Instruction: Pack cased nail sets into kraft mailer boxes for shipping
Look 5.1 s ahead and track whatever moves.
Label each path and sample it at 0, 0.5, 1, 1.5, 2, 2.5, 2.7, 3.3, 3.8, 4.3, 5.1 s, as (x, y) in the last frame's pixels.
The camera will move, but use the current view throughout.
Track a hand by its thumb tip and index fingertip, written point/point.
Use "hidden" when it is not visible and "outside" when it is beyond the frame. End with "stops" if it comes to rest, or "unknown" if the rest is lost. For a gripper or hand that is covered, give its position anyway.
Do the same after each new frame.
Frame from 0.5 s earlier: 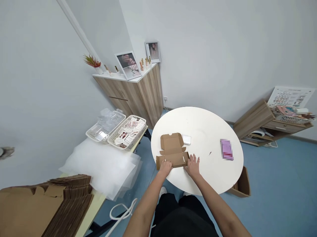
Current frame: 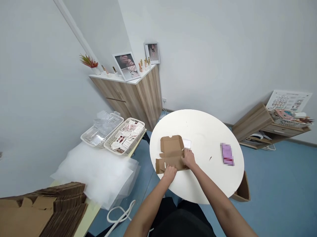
kraft mailer box: (172, 155) (173, 157) (174, 157) (173, 158) (170, 160) stops
left hand: (174, 171)/(175, 172) (173, 171)/(175, 172) (172, 172)/(178, 154) (173, 173)/(178, 156) (171, 176)/(174, 157) (172, 178)/(174, 158) (173, 178)/(174, 158) (173, 179)/(175, 158) (168, 175)/(168, 161) (153, 172)/(153, 162) (164, 167)/(163, 162)
right hand: (183, 157)/(183, 152) (184, 155)/(182, 156) (185, 158)/(183, 158) (186, 165)/(189, 160) (189, 169)/(186, 159) (181, 164)/(182, 162) (179, 168)/(181, 167) (176, 171)/(177, 159) (177, 182)/(172, 160) unknown

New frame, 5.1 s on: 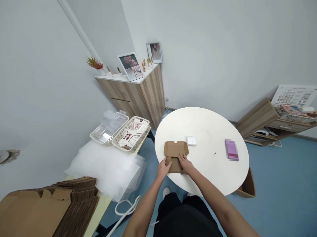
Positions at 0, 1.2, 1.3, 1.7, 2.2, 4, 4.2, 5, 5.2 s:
kraft mailer box: (176, 157) (176, 152) (176, 150) (176, 146) (176, 145) (182, 151) (182, 151) (184, 156) (184, 158)
white foam-wrapped nail case: (191, 141) (191, 141) (191, 141) (190, 139) (191, 141) (181, 160) (181, 160) (181, 160) hidden
left hand: (170, 162)/(168, 157) (177, 165)/(174, 151) (177, 163)/(173, 149) (177, 159)/(172, 145) (177, 158)/(172, 144) (171, 146)/(168, 143) (171, 139)/(171, 139) (175, 156)/(176, 150) (174, 166)/(177, 156)
right hand: (182, 176)/(177, 155) (181, 168)/(177, 151) (181, 161)/(180, 148) (190, 141)/(193, 136) (188, 144)/(192, 138) (194, 143)/(194, 144) (192, 137)/(191, 140) (197, 156)/(191, 151) (198, 166)/(192, 155)

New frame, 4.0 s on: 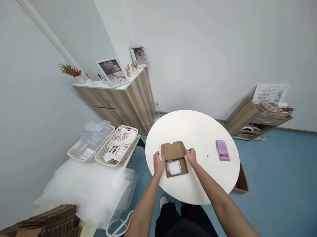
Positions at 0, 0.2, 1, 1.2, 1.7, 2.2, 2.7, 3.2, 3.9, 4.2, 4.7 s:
kraft mailer box: (174, 159) (175, 159) (178, 165) (178, 167) (177, 170) (177, 166) (177, 163) (176, 161) stops
left hand: (163, 156)/(160, 152) (162, 148)/(162, 147) (167, 166)/(169, 159) (168, 177)/(170, 166) (171, 184)/(169, 170) (169, 177)/(168, 168) (165, 165)/(165, 158) (164, 162)/(166, 156) (164, 161)/(165, 153) (164, 158)/(166, 154) (164, 161)/(168, 156)
right hand: (186, 148)/(187, 150) (184, 143)/(183, 146) (190, 163)/(184, 159) (192, 174)/(185, 163) (188, 182)/(186, 166) (189, 174)/(185, 164) (191, 163)/(185, 159) (192, 163)/(187, 159) (187, 165)/(186, 151) (189, 163)/(186, 154) (190, 161)/(185, 153)

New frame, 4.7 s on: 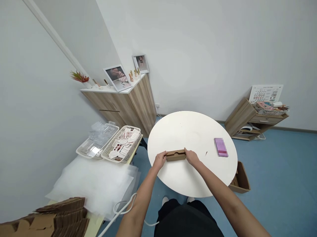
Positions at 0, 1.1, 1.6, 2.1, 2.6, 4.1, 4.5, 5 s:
kraft mailer box: (175, 155) (185, 163) (248, 183) (278, 188) (239, 172) (246, 172) hidden hidden
left hand: (165, 157)/(168, 152) (175, 163)/(178, 159) (229, 180)/(235, 176) (263, 192)/(269, 188) (235, 179)/(237, 175) (266, 198)/(260, 188) (226, 206)/(219, 195) (140, 228)/(139, 215)
right hand: (189, 155)/(185, 149) (195, 169)/(194, 164) (263, 190)/(259, 185) (286, 195)/(286, 197) (244, 176)/(244, 176) (257, 183)/(255, 183) (237, 178)/(233, 179) (167, 183)/(165, 182)

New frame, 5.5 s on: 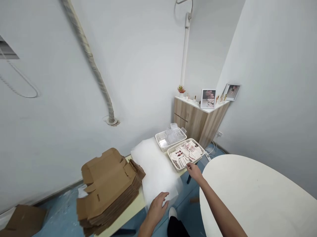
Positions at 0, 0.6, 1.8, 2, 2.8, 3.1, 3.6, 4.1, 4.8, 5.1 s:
clear plastic hinged case: (174, 126) (173, 127) (168, 129) (167, 136) (177, 168) (186, 175) (182, 174) (173, 163) (168, 156) (185, 161)
card of dark red press-on nails: (180, 156) (180, 156) (180, 156) (180, 156) (180, 156) (180, 156) (180, 156) (180, 156) (179, 150) (196, 152)
left hand: (168, 202)/(170, 195) (165, 153)/(168, 151) (165, 128)/(168, 128) (163, 132)/(169, 133) (179, 161)/(182, 163) (185, 166)/(188, 168) (177, 167)/(178, 163) (173, 155)/(172, 156) (166, 150)/(164, 152) (183, 153)/(181, 153)
right hand: (187, 167)/(186, 167) (174, 130)/(175, 125) (165, 133)/(167, 126) (166, 140)/(168, 131) (179, 167)/(179, 159) (189, 172)/(186, 164) (189, 162)/(186, 164) (177, 152)/(176, 155) (179, 151)/(177, 152) (200, 154)/(199, 156)

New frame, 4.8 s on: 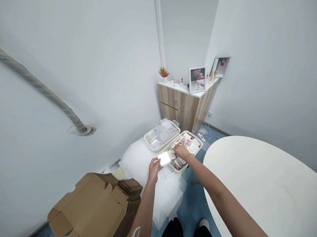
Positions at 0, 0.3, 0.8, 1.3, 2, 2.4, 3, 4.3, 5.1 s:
clear plastic hinged case: (165, 163) (189, 166) (242, 194) (248, 199) (255, 205) (264, 209) (264, 209) (264, 185) (262, 192)
card of dark red press-on nails: (175, 148) (197, 149) (260, 203) (262, 212) (257, 208) (264, 210) (261, 208) (263, 185) (262, 192)
left hand: (161, 158)/(159, 160) (182, 157)/(179, 155) (232, 188)/(223, 181) unknown
right hand: (176, 151)/(174, 152) (201, 152)/(200, 153) (265, 201)/(260, 195) (268, 214)/(262, 207) (252, 223)/(255, 209) (260, 215)/(257, 206) (263, 230)/(256, 210) (250, 194)/(245, 180) (203, 206)/(196, 194)

